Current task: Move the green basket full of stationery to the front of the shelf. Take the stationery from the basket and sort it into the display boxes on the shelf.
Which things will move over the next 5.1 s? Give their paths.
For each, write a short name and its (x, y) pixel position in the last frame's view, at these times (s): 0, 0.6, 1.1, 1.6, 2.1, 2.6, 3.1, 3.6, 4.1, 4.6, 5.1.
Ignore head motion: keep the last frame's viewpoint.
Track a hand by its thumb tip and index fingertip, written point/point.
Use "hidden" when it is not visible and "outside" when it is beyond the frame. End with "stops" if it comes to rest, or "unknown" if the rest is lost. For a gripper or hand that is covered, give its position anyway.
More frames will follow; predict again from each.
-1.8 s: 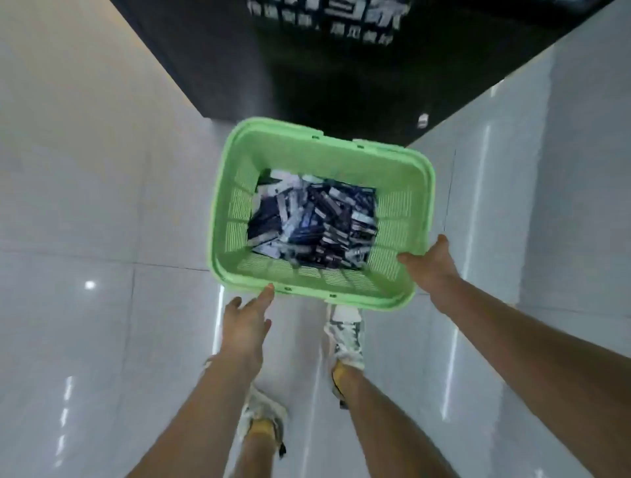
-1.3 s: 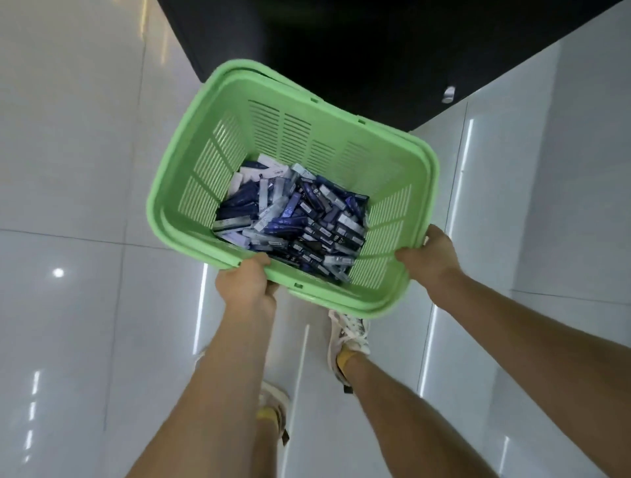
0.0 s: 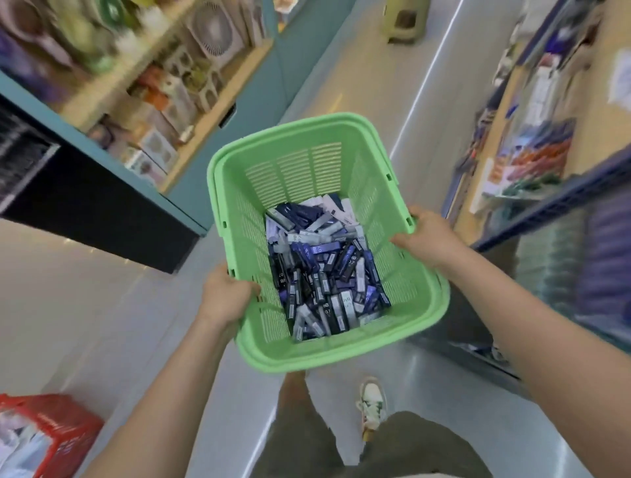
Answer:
green plastic basket: (325, 244) outside outside outside outside outside outside outside (486, 18) stops
bunch of pencil lead cases: hidden hidden hidden hidden hidden hidden hidden hidden hidden (482, 35) outside
left hand: (258, 293)/(255, 272) (281, 43)/(278, 21) outside outside outside outside outside outside (471, 31)/(487, 33) (487, 20)/(489, 21) outside
right hand: (389, 238)/(391, 215) (366, 66)/(372, 58) outside outside outside outside (494, 10)/(504, 17) (505, 14)/(519, 16) (473, 36)/(487, 49) (482, 31)/(480, 38) outside

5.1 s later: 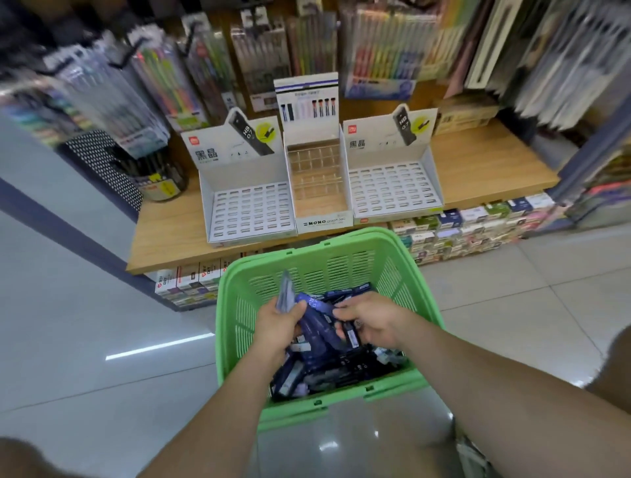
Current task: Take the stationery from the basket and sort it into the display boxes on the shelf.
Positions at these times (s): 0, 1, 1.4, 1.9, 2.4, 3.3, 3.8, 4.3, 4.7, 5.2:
bunch of pencil lead cases: (335, 317) (366, 232) (352, 214) (325, 215) (317, 208) (310, 202) (313, 205) (316, 209) stops
gray pencil lead case: (286, 293) (321, 219) (294, 210) (287, 191) (283, 185) (271, 174) (269, 179) (268, 169) (275, 169) (276, 173)
black pencil lead case: hidden (373, 271) (358, 249) (349, 271) (321, 257) (306, 237) (315, 244) (315, 248) (320, 247) (312, 242)
blue pencil lead case: hidden (365, 201) (350, 177) (315, 182) (314, 173) (317, 179) (318, 182) (322, 187) (328, 187) (327, 184)
left hand: (306, 304)/(301, 303) (332, 231)/(338, 239) (303, 230)/(307, 229) (306, 207)/(308, 209) (302, 200)/(307, 201) (281, 177)/(283, 176) (261, 177)/(264, 173) (265, 166)/(269, 165) (275, 163)/(276, 159) (271, 165)/(277, 164)
right hand: (333, 317)/(328, 317) (341, 229)/(349, 230) (331, 202)/(335, 209) (300, 215)/(300, 230) (288, 198)/(283, 208) (287, 190)/(290, 200) (292, 202)/(292, 208) (296, 207)/(296, 212) (302, 206)/(304, 212) (299, 199)/(301, 204)

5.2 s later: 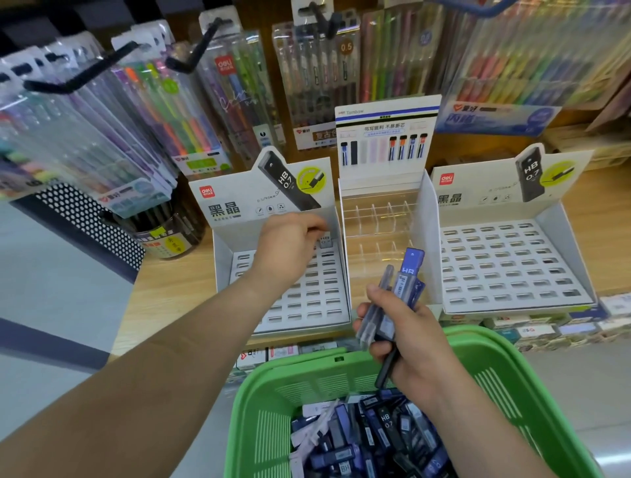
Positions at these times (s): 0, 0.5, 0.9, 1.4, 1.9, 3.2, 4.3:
bunch of pencil lead cases: (396, 302) (402, 291) (404, 293) (394, 287) (393, 283) (531, 250) (533, 260)
gray pencil lead case: (375, 307) (369, 299) (340, 278) (342, 291) (346, 294) (458, 212) hidden
black pencil lead case: (386, 368) (366, 343) (381, 348) (372, 357) (375, 357) (584, 327) (586, 335)
blue pencil lead case: (410, 268) (431, 264) (428, 257) (411, 254) (410, 250) (520, 220) (522, 230)
left hand: (317, 226)/(325, 223) (362, 318)/(347, 311) (316, 279)/(327, 273) (352, 321)/(351, 293) (344, 305)/(342, 282) (456, 199)/(459, 195) (451, 225)/(456, 219)
right hand: (363, 289)/(366, 296) (372, 265)/(367, 277) (375, 265)/(377, 274) (351, 280)/(361, 276) (346, 279)/(359, 275) (504, 275)/(507, 272) (513, 286)/(507, 271)

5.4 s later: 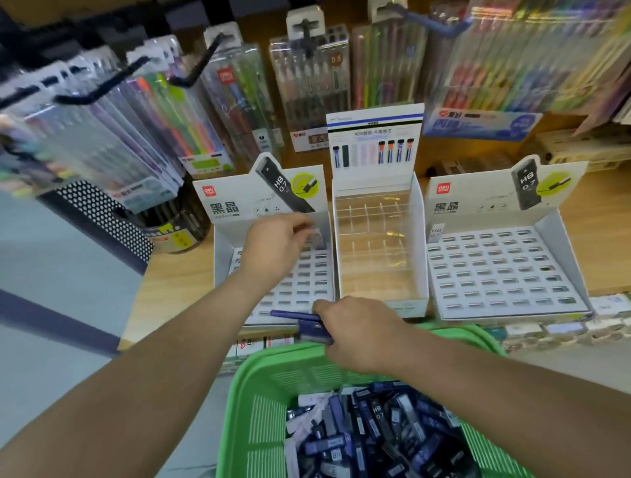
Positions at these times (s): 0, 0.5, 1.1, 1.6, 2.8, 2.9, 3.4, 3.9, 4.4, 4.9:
bunch of pencil lead cases: (308, 324) (462, 261) (538, 254) (530, 271) (580, 192) (621, 160) (571, 415) (347, 317) (316, 336) (483, 231)
gray pencil lead case: (314, 237) (398, 195) (449, 229) (444, 237) (435, 239) (435, 239) (435, 239) (435, 239) (435, 239) hidden
black pencil lead case: hidden (530, 345) (561, 325) (552, 337) (588, 291) (580, 327) (436, 356) (285, 327) (289, 239) (403, 199)
blue pencil lead case: (293, 315) (444, 232) (541, 217) (531, 237) (630, 123) outside (610, 290) (345, 267) (306, 321) (467, 204)
left hand: (313, 226)/(311, 220) (388, 182)/(397, 165) (453, 214)/(457, 203) (450, 215)/(449, 207) (594, 319)/(561, 241) (578, 354)/(568, 301) (440, 422)/(408, 387) (255, 309)/(254, 296) (276, 229)/(278, 224) (386, 189)/(390, 180)
right hand: (327, 335)/(318, 318) (434, 291)/(438, 284) (503, 258)/(505, 256) (498, 278)/(495, 274) (527, 175)/(531, 180) (560, 145)/(559, 153) (426, 426)/(425, 390) (291, 340)/(298, 330) (328, 350)/(315, 305) (450, 257)/(451, 243)

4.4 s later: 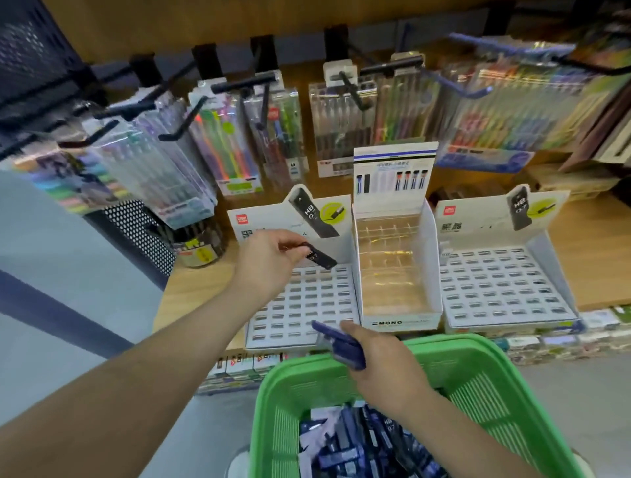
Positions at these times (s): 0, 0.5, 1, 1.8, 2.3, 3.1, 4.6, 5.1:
bunch of pencil lead cases: (340, 346) (493, 251) (545, 267) (548, 288) (562, 277) (553, 249) (442, 283) (444, 277)
black pencil lead case: (317, 255) (427, 222) (466, 247) (463, 245) hidden hidden (459, 244) (459, 244)
gray pencil lead case: hidden hidden (534, 269) (525, 288) (531, 282) (519, 269) (338, 254) hidden
blue pencil lead case: (330, 331) (478, 227) (542, 237) (542, 264) (553, 247) (543, 214) (435, 253) (441, 247)
left hand: (306, 246)/(307, 241) (410, 213)/(414, 205) (464, 232)/(466, 224) (457, 232)/(463, 226) (498, 277)/(523, 252) (511, 249)/(495, 245) (329, 238)/(332, 235) (362, 238)/(368, 238)
right hand: (352, 358)/(338, 317) (465, 272)/(465, 260) (516, 273)/(513, 270) (520, 307)/(521, 296) (525, 284)/(528, 281) (519, 260)/(508, 256) (423, 286)/(407, 282) (423, 288)/(412, 283)

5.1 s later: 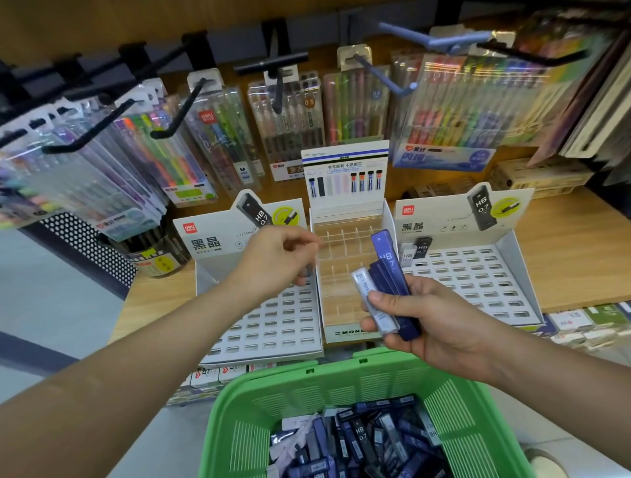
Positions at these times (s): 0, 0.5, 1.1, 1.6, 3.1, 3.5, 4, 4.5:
bunch of pencil lead cases: (389, 288) (387, 282) (396, 277) (479, 298) (471, 289) (423, 263) (316, 342) (310, 336)
gray pencil lead case: (375, 301) (368, 297) (371, 332) (437, 247) hidden hidden (408, 267) (408, 267)
blue pencil lead case: (386, 256) (381, 253) (393, 257) (484, 272) (464, 267) (352, 272) (266, 263) (278, 265)
left hand: (314, 246)/(321, 245) (358, 271)/(347, 280) (384, 342)/(380, 290) (427, 234)/(433, 226) (474, 242)/(465, 264) (321, 234)/(331, 254) (252, 248)/(256, 258) (262, 256)/(277, 251)
right hand: (365, 302)/(359, 294) (365, 288)/(353, 291) (363, 307)/(372, 301) (455, 291)/(451, 298) (459, 317)/(447, 309) (389, 262)/(385, 275) (305, 344)/(308, 349) (303, 337)/(303, 337)

